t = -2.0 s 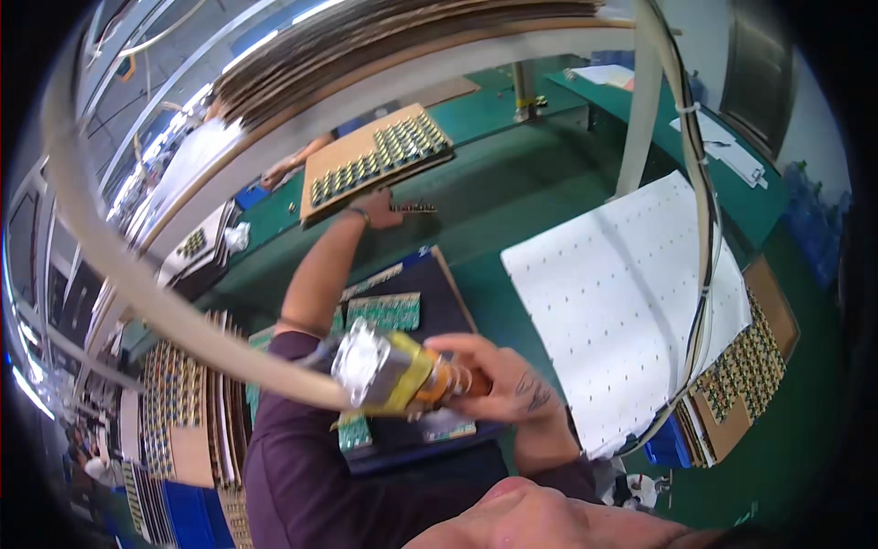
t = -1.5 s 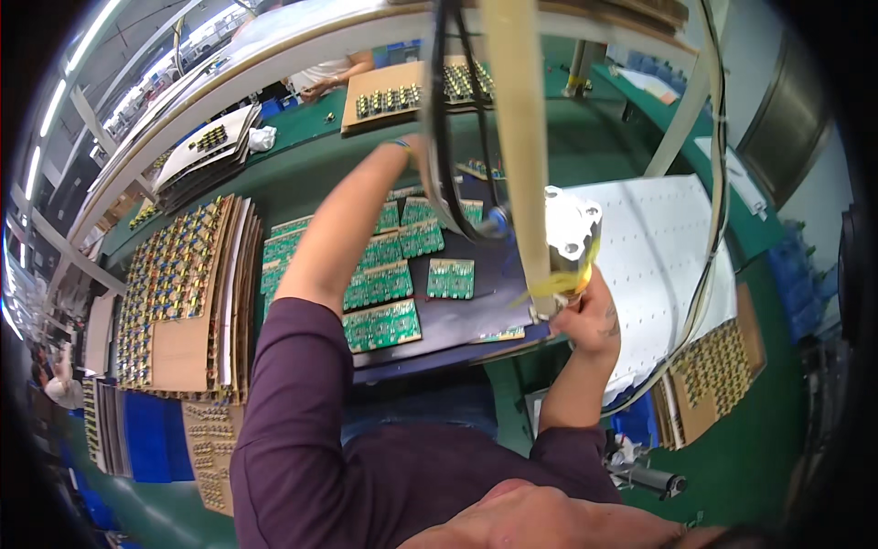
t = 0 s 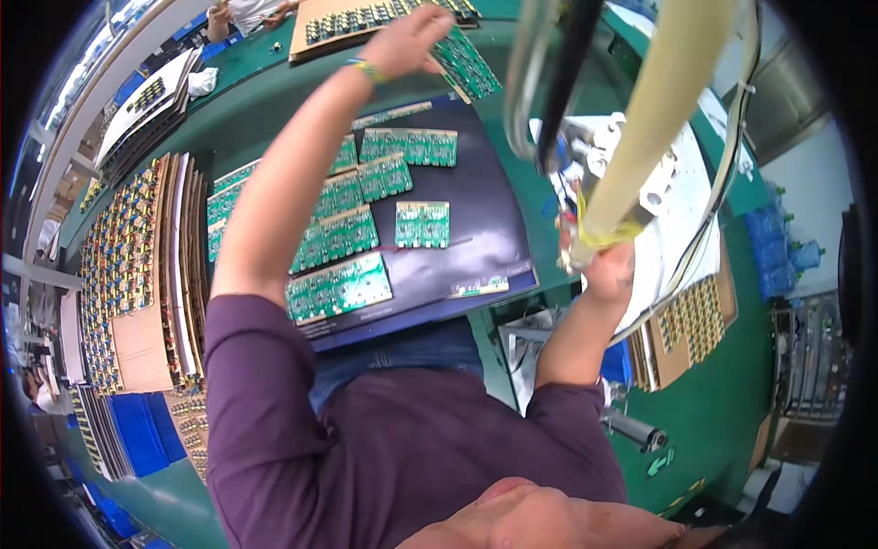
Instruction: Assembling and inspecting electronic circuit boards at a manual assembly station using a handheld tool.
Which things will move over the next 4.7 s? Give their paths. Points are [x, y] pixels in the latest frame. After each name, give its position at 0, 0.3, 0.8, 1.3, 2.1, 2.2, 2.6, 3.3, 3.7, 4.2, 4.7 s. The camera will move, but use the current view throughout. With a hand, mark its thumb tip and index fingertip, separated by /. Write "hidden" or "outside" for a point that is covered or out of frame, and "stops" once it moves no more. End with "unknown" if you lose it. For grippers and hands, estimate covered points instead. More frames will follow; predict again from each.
gold pneumatic glue dispenser with blue nozzle: [601, 220] [584, 211] [554, 211] [552, 208] [562, 232] [537, 244] [423, 280] [277, 344] [280, 350] [297, 348] [306, 352]
circuit board panel with yellow transformers: [464, 63] [466, 158] [451, 156] [474, 205] [352, 285] [335, 365] [366, 370] [339, 365] [343, 365] [341, 363] hidden
left hand: [447, 24]/[450, 23] [457, 124]/[460, 121] [425, 136]/[428, 119] [493, 206]/[530, 167] [334, 316]/[294, 210] [307, 400]/[286, 317] [347, 397]/[344, 341] [323, 398]/[315, 340] stops
right hand: [582, 254]/[582, 182] [563, 265]/[566, 190] [521, 265]/[527, 197] [525, 262]/[524, 208] [519, 282]/[514, 231] [486, 296]/[472, 244] [397, 317]/[378, 228] [308, 394]/[259, 315] [312, 397]/[265, 322] [322, 384]/[285, 304] [335, 396]/[293, 332]

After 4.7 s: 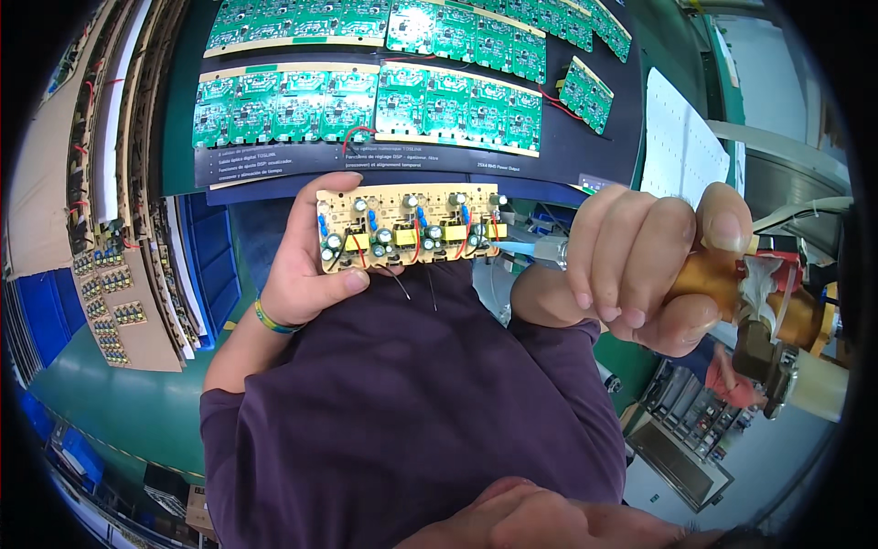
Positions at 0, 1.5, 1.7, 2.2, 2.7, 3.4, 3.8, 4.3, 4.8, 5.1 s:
gold pneumatic glue dispenser with blue nozzle: [741, 288] [751, 259] [735, 270] [738, 272] [730, 300] [739, 302] [734, 308] [729, 300] [732, 304] [745, 321]
circuit board panel with yellow transformers: hidden [426, 240] [433, 241] [435, 240] [429, 230] [434, 234] [436, 238] [448, 251] [447, 249] [455, 249]
right hand: [693, 349]/[725, 237] [718, 320]/[735, 180] [704, 334]/[723, 186] [711, 333]/[729, 177] [687, 374]/[719, 237] [697, 375]/[735, 221] [693, 375]/[732, 233] [687, 375]/[715, 241] [694, 371]/[723, 214] [699, 394]/[746, 236]

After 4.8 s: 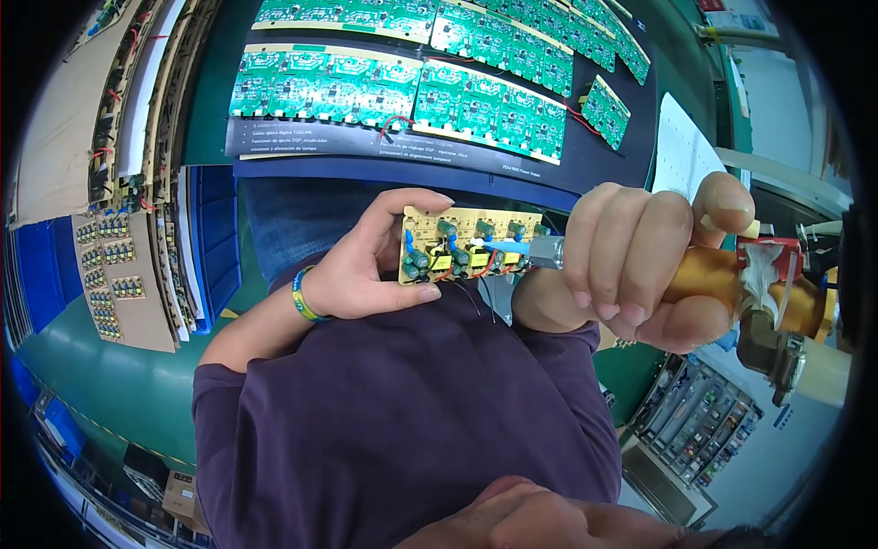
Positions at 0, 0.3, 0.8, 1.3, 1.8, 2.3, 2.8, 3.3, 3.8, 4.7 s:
gold pneumatic glue dispenser with blue nozzle: [741, 281] [753, 291] [735, 296] [737, 301] [727, 297] [725, 301] [729, 305] [716, 331] [717, 327] [728, 322]
left hand: [434, 297]/[446, 201] [443, 300]/[458, 207] [448, 300]/[465, 211] [444, 284]/[445, 191] [444, 285]/[444, 191] [441, 282]/[440, 183] [448, 278]/[445, 184] unknown
right hand: [708, 349]/[732, 202] [715, 368]/[751, 213] [700, 373]/[717, 246] [699, 377]/[735, 192] [693, 373]/[719, 210] [691, 373]/[712, 235] [691, 380]/[720, 243] [677, 403]/[704, 269] [673, 402]/[721, 251] [686, 400]/[727, 255]

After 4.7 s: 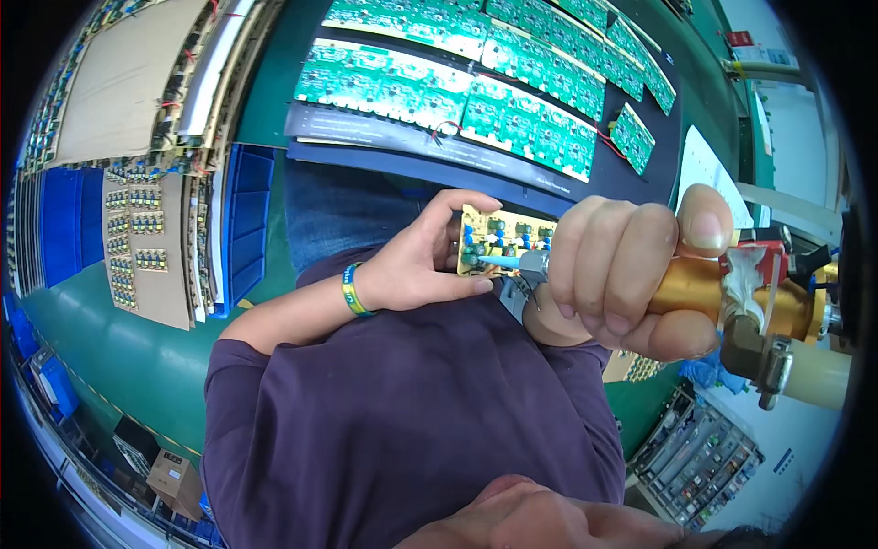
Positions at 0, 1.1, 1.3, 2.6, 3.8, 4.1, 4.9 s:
gold pneumatic glue dispenser with blue nozzle: [724, 292] [733, 229] [731, 240] [743, 305] [744, 285] [740, 286] [761, 255]
circuit board panel with yellow transformers: hidden hidden hidden hidden [724, 125] [706, 114] [455, 211]
left hand: [488, 288]/[497, 206] [86, 134]/[47, 158] [96, 133]/[59, 153] [652, 137]/[681, 105] [702, 135]/[727, 106] [710, 148]/[702, 43] [435, 245]/[450, 151]
right hand: [693, 376]/[715, 228] [713, 256]/[699, 144] [706, 254]/[699, 149] [722, 331]/[732, 239] [717, 315]/[723, 236] [722, 317]/[721, 218] [739, 320]/[754, 138]

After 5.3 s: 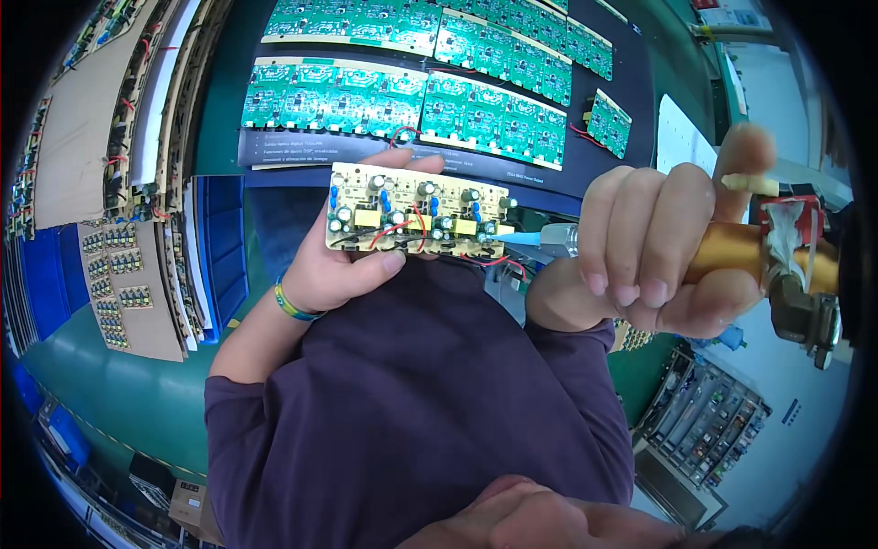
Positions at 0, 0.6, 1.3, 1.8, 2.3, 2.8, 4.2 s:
gold pneumatic glue dispenser with blue nozzle: [766, 255] [751, 260] [745, 241] [746, 246] [744, 262] [740, 270] [742, 298]
circuit board panel with yellow transformers: [416, 213] [414, 210] [419, 228] [419, 229] [437, 238] [438, 240] hidden
right hand: [745, 327]/[759, 151] [722, 335]/[741, 185] [725, 305]/[725, 151] [727, 309]/[731, 150] [719, 329]/[727, 152] [712, 348]/[729, 188] [707, 373]/[737, 224]

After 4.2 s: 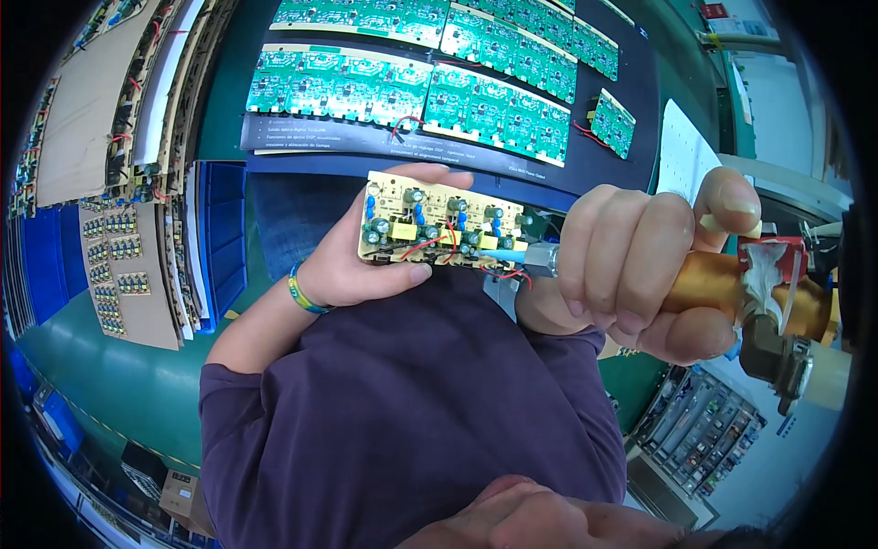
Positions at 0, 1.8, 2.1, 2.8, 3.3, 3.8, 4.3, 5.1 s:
gold pneumatic glue dispenser with blue nozzle: [746, 287] [732, 292] [728, 294] [728, 257] [728, 253] [730, 278] [724, 285] [733, 281]
right hand: [710, 368]/[740, 208] [693, 382]/[718, 220] [691, 382]/[714, 196] [706, 351]/[716, 169] [710, 335]/[707, 117] [705, 367]/[713, 122] [686, 384]/[721, 197] [712, 368]/[725, 120]

